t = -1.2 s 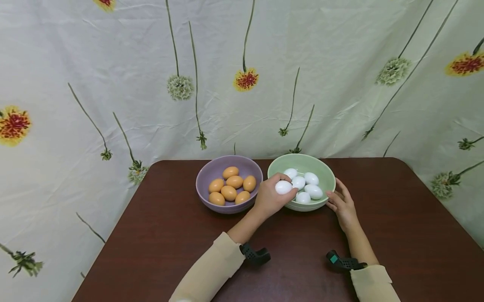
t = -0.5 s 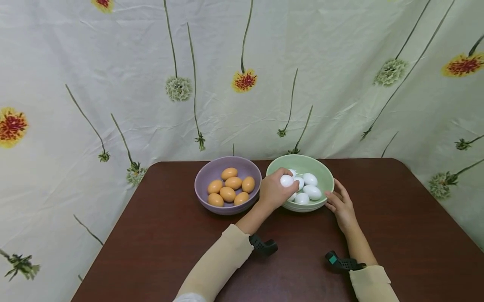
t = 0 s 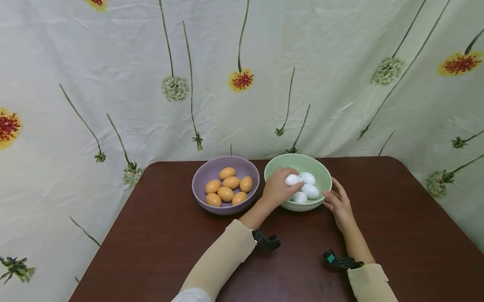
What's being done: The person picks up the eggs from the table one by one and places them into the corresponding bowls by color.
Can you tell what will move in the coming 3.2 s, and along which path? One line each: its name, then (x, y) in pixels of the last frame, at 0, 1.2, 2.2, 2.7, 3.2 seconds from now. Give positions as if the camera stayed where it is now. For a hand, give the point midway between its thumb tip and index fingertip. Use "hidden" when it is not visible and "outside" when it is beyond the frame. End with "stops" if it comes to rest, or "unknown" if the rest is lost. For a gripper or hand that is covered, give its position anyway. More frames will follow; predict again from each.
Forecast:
left hand: (290, 179) (293, 189) (292, 188) (292, 183) (263, 169)
right hand: (318, 184) (318, 183) (318, 183) (318, 183) (332, 175)

